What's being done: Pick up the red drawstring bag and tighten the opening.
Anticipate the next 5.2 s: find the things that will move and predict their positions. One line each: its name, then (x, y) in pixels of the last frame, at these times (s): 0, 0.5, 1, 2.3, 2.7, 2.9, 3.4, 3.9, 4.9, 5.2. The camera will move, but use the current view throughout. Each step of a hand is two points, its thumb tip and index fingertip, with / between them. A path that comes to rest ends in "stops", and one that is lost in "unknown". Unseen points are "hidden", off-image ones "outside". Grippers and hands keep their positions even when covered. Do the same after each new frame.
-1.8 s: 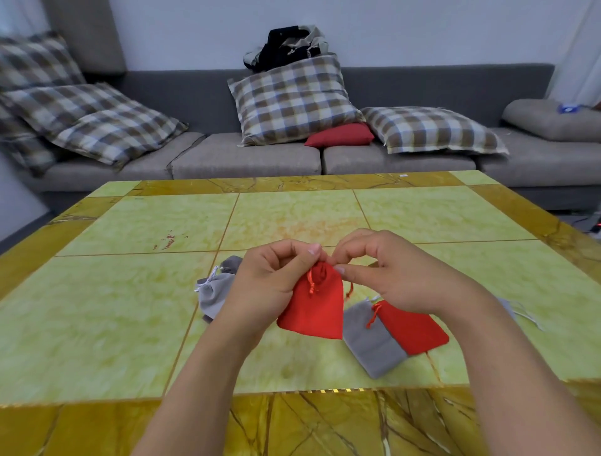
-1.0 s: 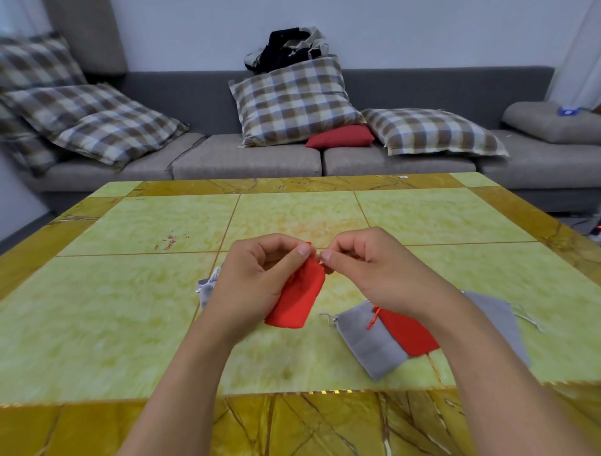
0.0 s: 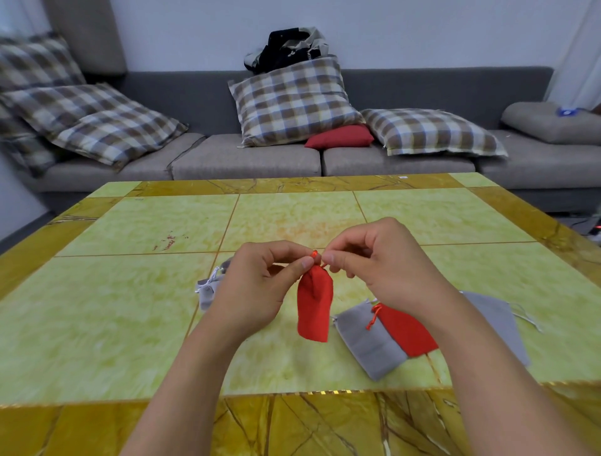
red drawstring bag: (315, 301) (303, 308) (308, 298) (333, 295) (326, 293) (329, 296) (331, 290) (335, 293) (333, 288) (328, 285)
left hand: (310, 259)/(320, 259) (314, 264)/(321, 267) (308, 255)/(298, 241) (321, 249)/(329, 245) (320, 247)/(322, 245) (320, 248)/(317, 240) (321, 246)/(321, 239) (327, 252)/(329, 243) (319, 250)/(319, 258) (312, 246)/(314, 247)
right hand: (323, 257)/(322, 260) (323, 261)/(324, 266) (332, 264)/(328, 267) (326, 253)/(327, 255) (323, 256)/(318, 258) (326, 253)/(321, 259) (325, 244)/(313, 252) (324, 241)/(325, 259) (328, 239)/(328, 251) (334, 231)/(330, 248)

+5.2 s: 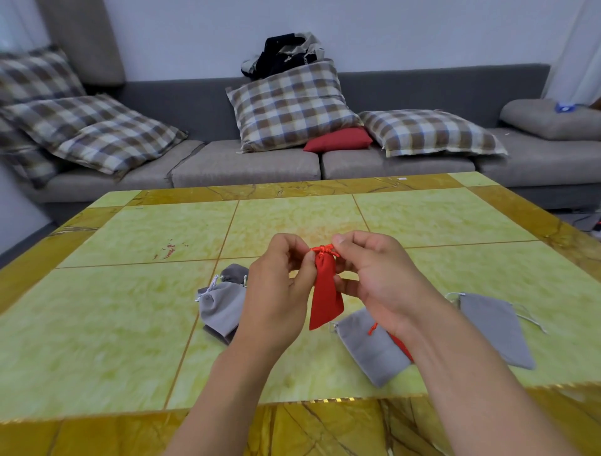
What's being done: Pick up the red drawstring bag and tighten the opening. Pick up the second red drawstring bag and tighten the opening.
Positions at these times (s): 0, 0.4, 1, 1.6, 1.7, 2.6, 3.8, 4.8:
red drawstring bag: (325, 293) (319, 288) (283, 305) (227, 304) stops
red drawstring bag: (401, 347) (401, 347) (401, 347) (347, 276) (339, 272) (316, 276) (317, 275) (361, 332)
left hand: (310, 253)/(312, 254) (304, 248)/(315, 239) (286, 279)/(270, 249) (364, 286)/(358, 284) (335, 263)/(344, 268) (239, 224)/(263, 232) (287, 236)/(304, 232) (338, 263)/(350, 292)
right hand: (331, 237)/(328, 254) (331, 234)/(328, 254) (367, 265)/(380, 260) (365, 256)/(368, 250) (358, 254)/(356, 245) (371, 240)/(359, 225) (338, 239)/(330, 217) (326, 253)/(319, 263)

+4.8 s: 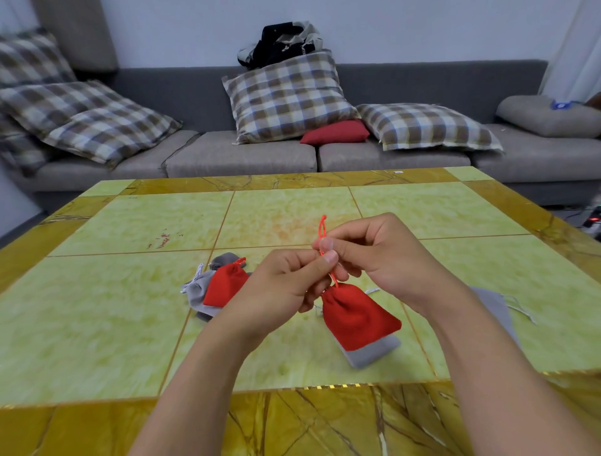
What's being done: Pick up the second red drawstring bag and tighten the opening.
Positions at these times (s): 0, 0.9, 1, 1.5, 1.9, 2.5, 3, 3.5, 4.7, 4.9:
red drawstring bag: (356, 316) (322, 289) (318, 280) (315, 274) (311, 274) (322, 261) (328, 284) (319, 290) (317, 298) (292, 299)
left hand: (334, 252)/(346, 280) (318, 248)/(324, 248) (318, 246)/(321, 241) (309, 229)/(315, 230) (293, 223)/(306, 231) (268, 211)/(268, 250) (290, 237)/(309, 266) (298, 245)/(304, 274) (304, 248)/(316, 249) (299, 245)/(318, 260)
right hand: (321, 241)/(315, 251) (317, 270)/(321, 268) (320, 259)/(325, 259) (330, 244)/(330, 248) (349, 199)/(361, 226) (356, 198)/(368, 219) (336, 211)/(356, 235) (323, 224)/(344, 242) (321, 253)/(315, 247) (311, 258)/(302, 244)

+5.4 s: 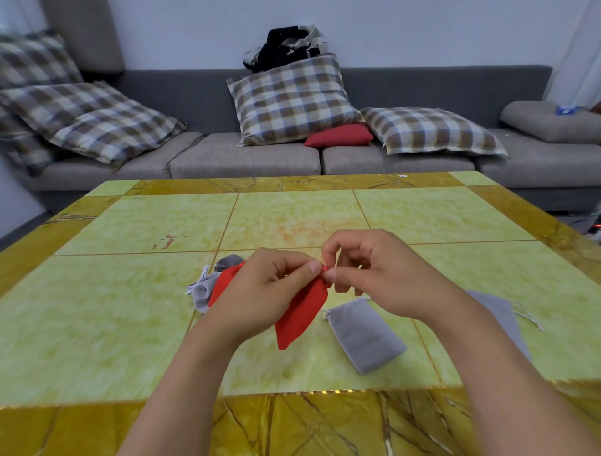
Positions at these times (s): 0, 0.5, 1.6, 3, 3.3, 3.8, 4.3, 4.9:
red drawstring bag: (301, 309) (297, 295) (333, 306) (317, 291) (331, 285) (323, 283) (331, 289) (331, 293)
left hand: (321, 261)/(333, 281) (310, 248)/(321, 246) (334, 265)/(325, 233) (319, 234)/(310, 230) (319, 236)/(313, 227) (312, 233)/(306, 224) (316, 236)/(313, 226) (323, 239)/(321, 229)
right hand: (326, 273)/(330, 271) (327, 249)/(332, 247) (336, 256)/(334, 255) (319, 252)/(318, 252) (325, 242)/(316, 245) (320, 233)/(310, 248) (330, 240)/(315, 247) (325, 228)/(312, 245)

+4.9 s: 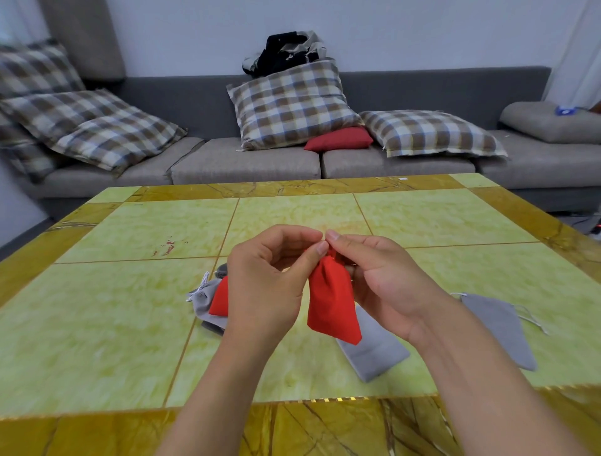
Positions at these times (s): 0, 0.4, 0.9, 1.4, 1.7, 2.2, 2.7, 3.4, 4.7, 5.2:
red drawstring bag: (332, 300) (329, 308) (325, 312) (333, 300) (324, 295) (329, 294) (343, 302) (349, 315) (320, 285) (300, 299)
left hand: (323, 246)/(321, 235) (316, 262)/(327, 257) (315, 269)/(323, 264) (315, 249)/(316, 232) (316, 242)/(316, 228) (321, 242)/(317, 234) (317, 252)/(334, 245) (329, 267)/(329, 269) (296, 238)/(308, 234) (297, 276)/(273, 242)
right hand: (325, 234)/(312, 251) (321, 251)/(322, 269) (316, 261)/(312, 275) (330, 254)/(319, 256) (326, 252)/(320, 257) (326, 250)/(316, 259) (330, 251)/(324, 264) (322, 257)/(323, 269) (335, 233)/(334, 253) (339, 251)/(328, 267)

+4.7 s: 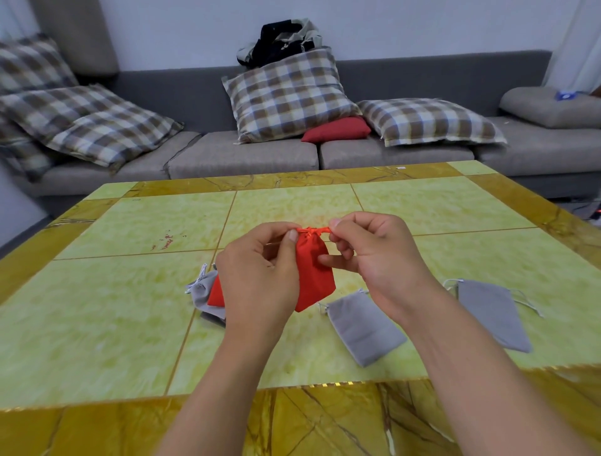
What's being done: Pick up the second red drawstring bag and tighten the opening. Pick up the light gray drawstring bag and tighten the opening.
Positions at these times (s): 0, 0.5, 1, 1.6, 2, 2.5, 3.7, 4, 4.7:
red drawstring bag: (313, 271) (295, 287) (215, 318) stops
light gray drawstring bag: (364, 327) (364, 327) (322, 273) (304, 268) (294, 259) (306, 262) (357, 305) (329, 299) (306, 288)
left hand: (291, 227)/(302, 223) (294, 266)/(269, 233) (314, 244)/(294, 244) (261, 218)/(294, 225) (207, 223)/(244, 226) (238, 207)/(258, 241) (326, 242)/(339, 261) (312, 243)/(324, 253) (304, 244)/(320, 244)
right hand: (330, 221)/(329, 241) (335, 240)/(325, 256) (340, 256)/(343, 259) (346, 240)/(334, 236) (368, 215)/(359, 208) (361, 207)/(346, 195) (328, 247)/(325, 226) (326, 255)/(319, 241) (320, 271)/(312, 244)

